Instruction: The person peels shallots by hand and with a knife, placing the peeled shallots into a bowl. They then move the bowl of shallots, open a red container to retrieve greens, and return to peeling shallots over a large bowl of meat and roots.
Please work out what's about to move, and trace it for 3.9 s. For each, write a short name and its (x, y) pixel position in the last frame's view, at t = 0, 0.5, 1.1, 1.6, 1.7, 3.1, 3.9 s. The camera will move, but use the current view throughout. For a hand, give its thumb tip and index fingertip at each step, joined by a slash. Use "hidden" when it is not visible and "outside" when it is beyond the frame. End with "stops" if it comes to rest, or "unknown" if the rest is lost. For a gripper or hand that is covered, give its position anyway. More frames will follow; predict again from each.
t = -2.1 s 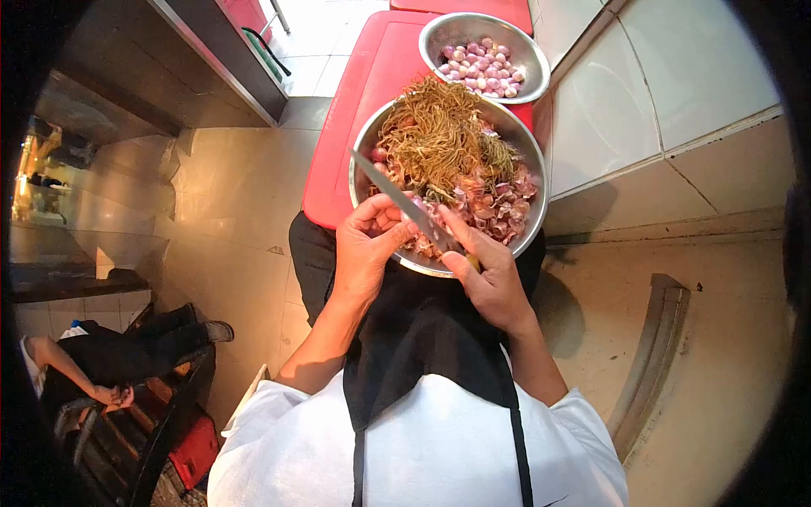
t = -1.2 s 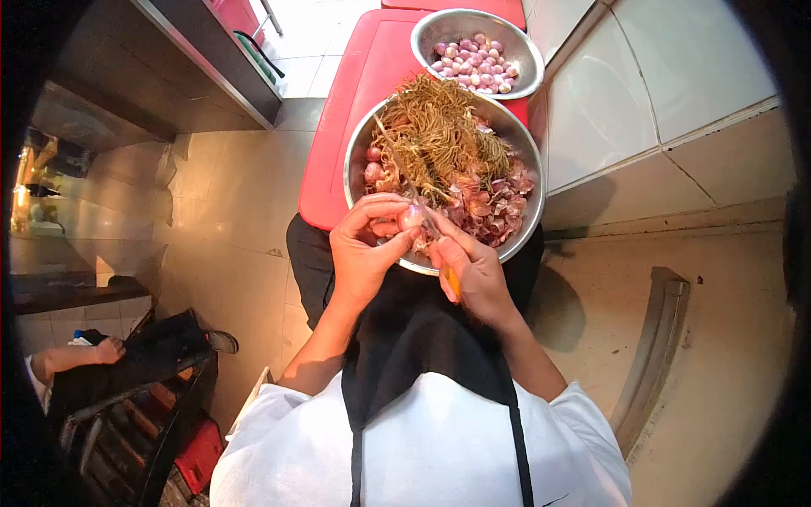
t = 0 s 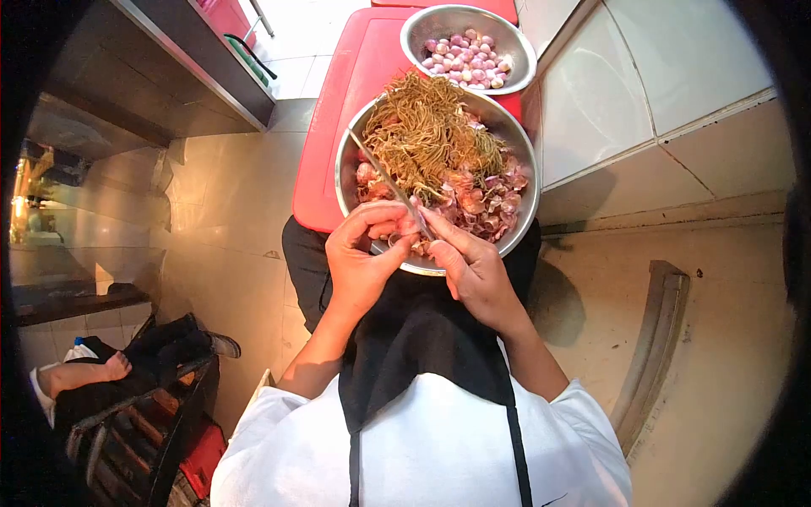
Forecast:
yellow-handled knife: (417, 217) (444, 216) (427, 228) (419, 209) (416, 210) (432, 219) (428, 222)
left hand: (410, 236)/(405, 209) (406, 232)/(399, 203) (408, 234)/(401, 206) (414, 225)/(405, 195) (414, 227)/(406, 200) (404, 216)/(406, 196) (408, 223)/(406, 201)
right hand: (436, 247)/(427, 218) (460, 223)/(434, 215) (437, 245)/(425, 214) (430, 242)/(426, 207) (427, 246)/(423, 212) (438, 239)/(442, 201) (435, 240)/(427, 210)

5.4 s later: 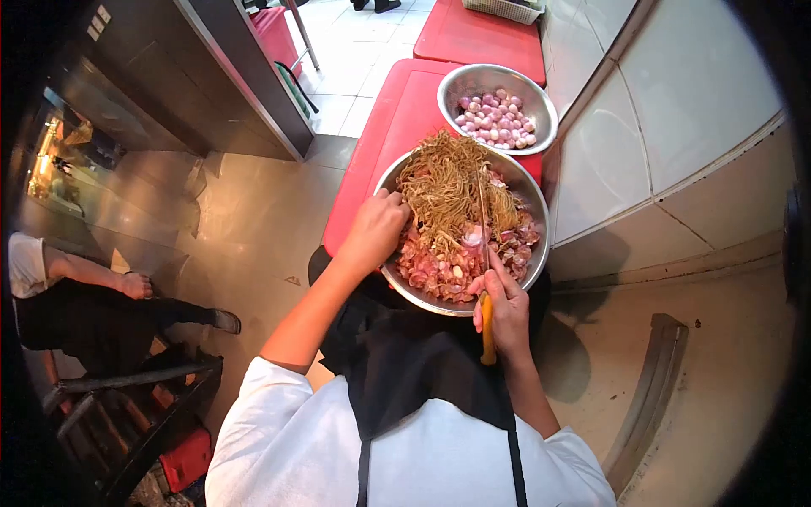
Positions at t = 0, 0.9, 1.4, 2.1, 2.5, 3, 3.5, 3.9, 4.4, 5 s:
yellow-handled knife: (485, 260) (424, 251) (411, 242) (412, 250) (423, 238) (442, 239) (447, 256) (423, 252) stops
small pink shallot: hidden (399, 227) (392, 232) (398, 235) (400, 229) (393, 230) (415, 235) (421, 239) (416, 250) (421, 251)
left hand: (400, 220)/(399, 222) (398, 225)/(398, 215) (403, 230)/(402, 217) (404, 238)/(402, 224) (398, 236)/(400, 217) (388, 232)/(393, 219) (406, 235)/(415, 216) (417, 247)/(418, 225) (417, 259)/(413, 238) (423, 265)/(415, 241)
right hand: (489, 274)/(487, 253) (435, 262)/(426, 245) (421, 256)/(418, 232) (416, 248)/(405, 241) (439, 237)/(419, 255) (462, 237)/(448, 279) (452, 276)/(445, 249) (438, 284)/(442, 251) (436, 287)/(438, 249) (442, 299)/(442, 261)

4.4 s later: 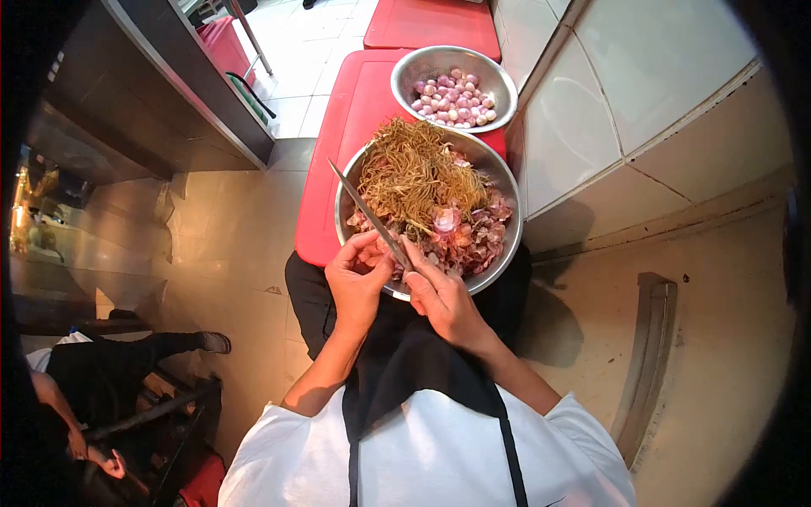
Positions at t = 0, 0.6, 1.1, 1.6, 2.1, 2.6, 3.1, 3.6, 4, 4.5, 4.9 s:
yellow-handled knife: (394, 247) (397, 250) (393, 258) (412, 241) (425, 232) (434, 232) (426, 245) (429, 249) (423, 237) (432, 235) (409, 250)
small pink shallot: (387, 243) (391, 245) (394, 255) (398, 247) (395, 242) (391, 235) (391, 236) (398, 238) (404, 236) (403, 239) (410, 239)
left hand: (389, 253)/(382, 232) (396, 258)/(384, 234) (394, 264)/(388, 242) (395, 255)/(396, 234) (392, 242)/(397, 224) (384, 235)/(396, 217) (381, 234)/(396, 216) (389, 230)/(406, 229) (401, 234)/(414, 232) (396, 231)/(406, 244) (404, 237)/(417, 227)
right hand: (412, 278)/(408, 239) (420, 290)/(415, 251) (411, 286)/(410, 243) (429, 263)/(406, 262) (443, 243)/(424, 267) (444, 240)/(442, 226) (431, 260)/(425, 235) (440, 263)/(426, 242) (443, 265)/(419, 246) (447, 256)/(427, 248) (422, 279)/(426, 235)

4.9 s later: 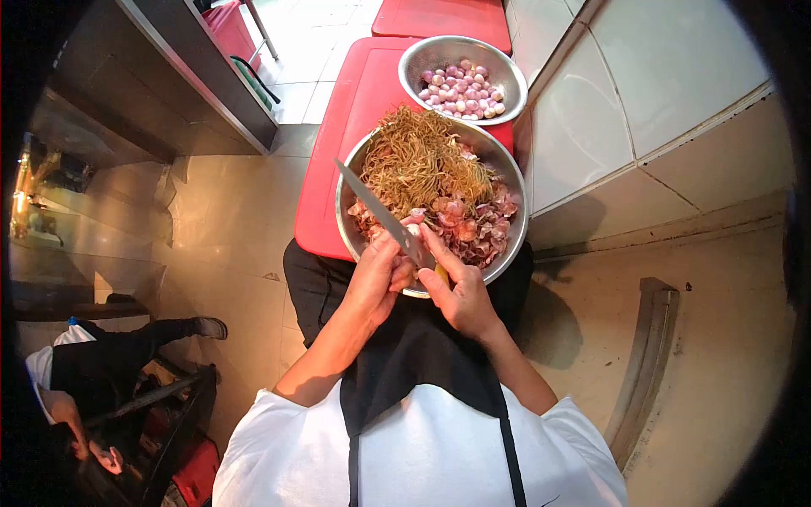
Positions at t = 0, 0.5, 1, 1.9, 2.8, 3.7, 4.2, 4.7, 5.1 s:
yellow-handled knife: (411, 243) (409, 243) (418, 235) (414, 241) (440, 248) (406, 237) (450, 221) (451, 223) (451, 229)
left hand: (407, 230)/(420, 220) (404, 235)/(418, 238) (409, 240)/(415, 227) (411, 251)/(404, 235) (386, 233)/(397, 218) (401, 231)/(414, 225) (404, 237)/(424, 221) (408, 235)/(420, 230) (399, 231)/(407, 219)
right hand: (423, 274)/(429, 229) (424, 276)/(432, 225) (430, 270)/(432, 228) (432, 279)/(432, 239) (449, 258)/(438, 234) (424, 273)/(428, 227) (463, 247)/(443, 226) (466, 248)/(442, 248) (461, 248)/(449, 225)

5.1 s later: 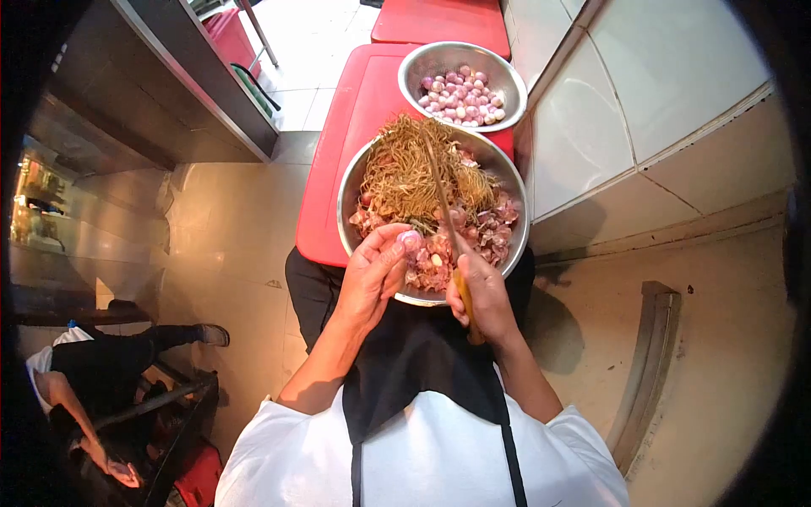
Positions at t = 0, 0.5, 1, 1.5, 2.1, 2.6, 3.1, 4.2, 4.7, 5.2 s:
yellow-handled knife: (452, 237) (426, 240) (433, 239) (465, 237) (483, 240) (473, 235) (448, 233) (404, 250) (425, 263) (453, 229)
small pink shallot: (409, 241) (411, 246) (408, 236) (405, 242) (427, 142) hidden hidden hidden hidden hidden
small pink shallot: hidden hidden hidden hidden hidden (408, 200) (417, 225) (413, 240) (404, 249) (404, 243)
left hand: (401, 240)/(409, 228) (405, 252)/(410, 232) (414, 245)/(414, 219) (399, 244)/(411, 224) (421, 139)/(421, 135) (404, 197)/(422, 177) (410, 242)/(414, 213) (403, 250)/(404, 229) (402, 251)/(399, 228) (396, 246)/(401, 224)
right hand: (462, 257)/(450, 233) (443, 268)/(428, 241) (452, 258)/(419, 257) (483, 252)/(455, 285) (498, 252)/(468, 279) (484, 256)/(454, 244) (458, 272)/(442, 239) (425, 290)/(431, 236) (435, 285)/(420, 252) (461, 255)/(446, 234)

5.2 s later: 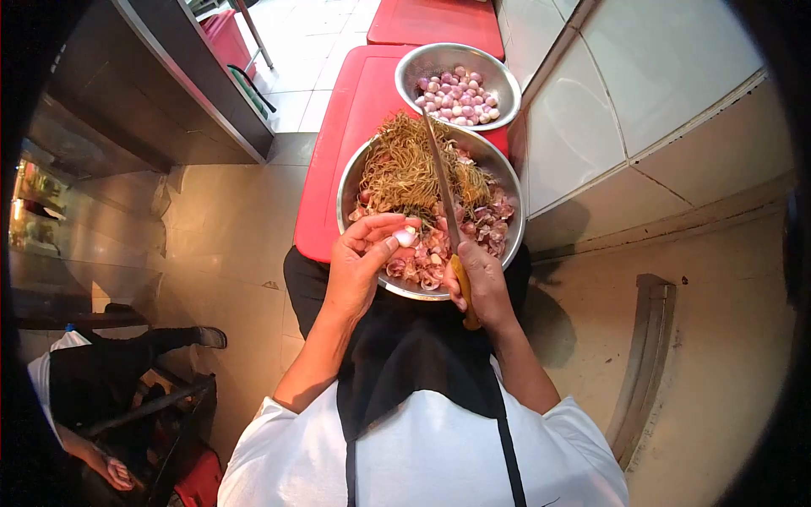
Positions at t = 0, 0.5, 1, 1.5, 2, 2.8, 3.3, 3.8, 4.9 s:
yellow-handled knife: (452, 223) (405, 255) (409, 245) (405, 254) (404, 246) (406, 245) (410, 242) (440, 243) (443, 230)
small pink shallot: (405, 236) (415, 240) (419, 240) (417, 240) (416, 238) (417, 237) (420, 237) (425, 237) (427, 236)
left hand: (398, 239)/(402, 217) (398, 238)/(410, 224) (405, 248)/(417, 230) (405, 240)/(420, 225) (408, 239)/(417, 223) (406, 237)/(418, 223) (410, 240)/(419, 220) (415, 240)/(422, 220) (422, 244)/(423, 221)
right hand: (460, 247)/(445, 228) (434, 289)/(432, 236) (437, 285)/(432, 241) (437, 290)/(432, 243) (432, 289)/(431, 245) (437, 288)/(433, 244) (439, 286)/(436, 242) (450, 265)/(437, 237) (459, 259)/(444, 230)

